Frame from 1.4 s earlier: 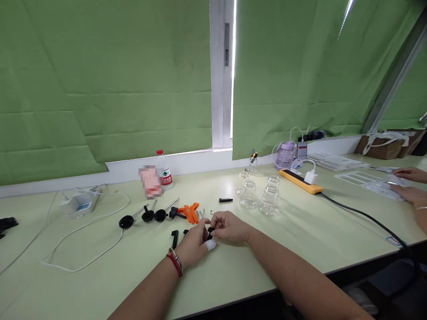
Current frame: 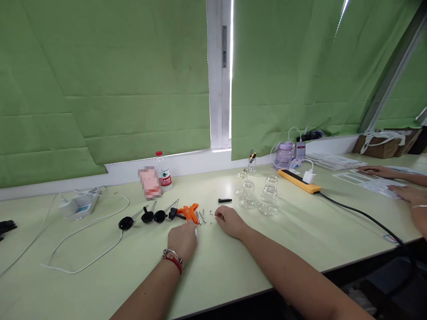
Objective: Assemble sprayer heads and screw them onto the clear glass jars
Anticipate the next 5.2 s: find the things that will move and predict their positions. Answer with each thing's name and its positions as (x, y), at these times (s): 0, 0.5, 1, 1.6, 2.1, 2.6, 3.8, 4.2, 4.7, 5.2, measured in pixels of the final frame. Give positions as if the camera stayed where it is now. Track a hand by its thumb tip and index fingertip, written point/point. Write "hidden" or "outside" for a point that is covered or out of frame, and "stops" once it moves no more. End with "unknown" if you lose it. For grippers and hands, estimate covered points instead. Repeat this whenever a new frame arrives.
black plastic nozzle: (225, 200) (220, 201) (220, 203) (214, 226) (213, 230) (216, 234) (215, 238) (216, 242) (210, 237) (207, 235)
small metal nozzle insert: (211, 222) (211, 222) (211, 222) hidden hidden hidden hidden hidden hidden (224, 226)
left hand: (193, 230)/(191, 231) (184, 232)/(188, 232) (185, 227)/(189, 228) (199, 232)/(199, 232) (209, 237)/(213, 226) (207, 240)/(212, 236) (210, 247)/(213, 243) (211, 245)/(212, 245) (211, 240)/(212, 241) (213, 242)/(211, 240)
right hand: (218, 218)/(215, 218) (226, 207)/(219, 200) (221, 208)/(218, 200) (219, 233)/(211, 221) (220, 238)/(211, 220) (221, 237)/(209, 225) (224, 229)/(215, 229) (223, 229)/(212, 231) (224, 225)/(214, 225) (227, 226)/(222, 224)

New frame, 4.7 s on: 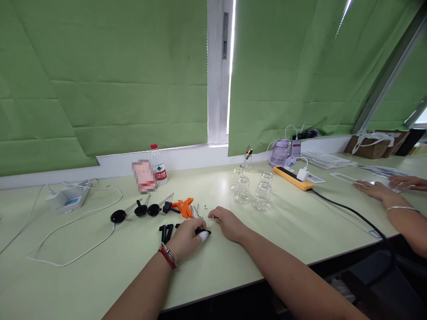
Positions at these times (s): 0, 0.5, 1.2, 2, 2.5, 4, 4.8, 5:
left hand: (205, 234)/(206, 234) (206, 236)/(204, 234) (212, 238)/(208, 237) (212, 240)/(207, 241) (212, 240)/(206, 242) (213, 236)/(206, 237) stops
right hand: (218, 220)/(208, 219) (221, 220)/(216, 218) (219, 223)/(214, 222) (219, 223)/(213, 222) (219, 223)/(213, 221) (217, 224)/(214, 225) stops

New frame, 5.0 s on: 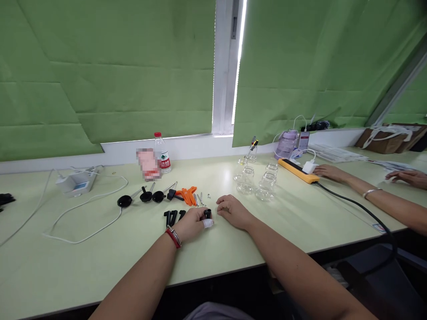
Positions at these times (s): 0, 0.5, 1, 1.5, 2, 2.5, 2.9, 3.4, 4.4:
right hand: (220, 212)/(218, 215) (214, 208)/(211, 209) (213, 210)/(209, 211) (223, 210)/(218, 212) (218, 206)/(213, 199) (216, 208)/(213, 205) (216, 207)/(212, 205) (215, 209)/(211, 208) (213, 218)/(212, 218)

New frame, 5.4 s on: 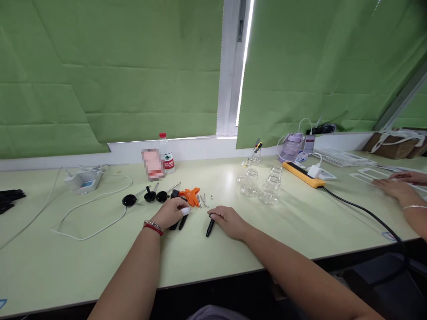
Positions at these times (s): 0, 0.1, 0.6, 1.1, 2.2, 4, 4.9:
black plastic nozzle: (182, 222) (183, 222) (192, 227) (199, 225) hidden hidden hidden
black plastic nozzle: (210, 227) (209, 226) (202, 224) (203, 224) (190, 235) hidden hidden
black plastic nozzle: (171, 228) hidden hidden hidden (183, 224) (221, 197) (219, 194)
black plastic nozzle: (175, 226) (175, 226) (187, 231) (195, 230) hidden hidden hidden
left hand: (190, 208)/(191, 209) (191, 208)/(191, 210) (197, 207)/(196, 214) (198, 203)/(197, 212) (177, 196)/(180, 203) unknown
right hand: (212, 215)/(206, 214) (211, 213)/(205, 214) (203, 211)/(199, 216) (206, 210)/(202, 214) (190, 254)/(183, 226) (218, 203)/(216, 191) (222, 200)/(220, 188)

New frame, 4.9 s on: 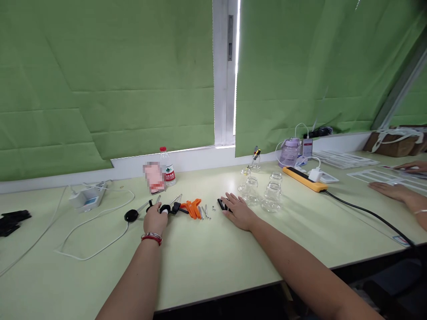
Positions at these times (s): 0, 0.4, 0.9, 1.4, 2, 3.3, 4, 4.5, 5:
black sprayer cap with metal rod: (165, 209) (167, 209) (164, 207) (158, 204) (168, 201) (171, 207) (181, 209) (187, 211) (191, 218)
orange trigger lever: hidden hidden hidden hidden (196, 204) (204, 199) (215, 205) (213, 210) (211, 214)
left hand: (165, 211)/(162, 202) (166, 211)/(165, 207) (163, 206)/(160, 204) (158, 206)/(153, 202) (167, 202)/(171, 197) (171, 201)/(171, 199) (182, 203)/(182, 203) (188, 209)/(188, 205) (198, 222)/(199, 208)
right hand: (224, 210)/(221, 198) (224, 211)/(222, 199) (224, 211)/(222, 200) (224, 211)/(222, 200) (214, 214)/(212, 204) (206, 202)/(207, 205) (219, 207)/(220, 208) (216, 213)/(214, 215) (215, 219)/(212, 219)

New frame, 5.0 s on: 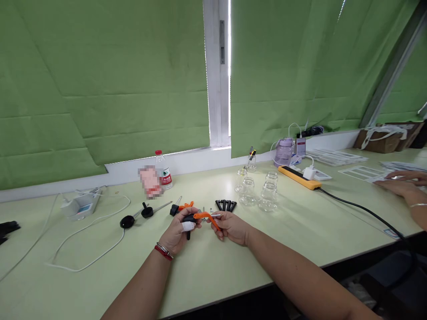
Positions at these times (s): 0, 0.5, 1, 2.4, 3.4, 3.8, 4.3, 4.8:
black sprayer cap with metal rod: (189, 221) (192, 225) (193, 226) (197, 229) (185, 217) (187, 219) stops
orange trigger lever: (209, 217) (208, 218) (210, 217) (207, 224) (193, 211) (196, 212) stops
left hand: (196, 225)/(197, 211) (200, 232)/(201, 219) (201, 234)/(201, 218) (205, 236)/(206, 221) (184, 206)/(188, 209) (187, 207)/(190, 210) stops
right hand: (213, 221)/(210, 222) (212, 219)/(213, 221) (214, 217)/(214, 217) (208, 221)/(212, 224) (213, 229)/(202, 219) (212, 230)/(201, 219) (211, 229)/(202, 220) (212, 229)/(204, 224)

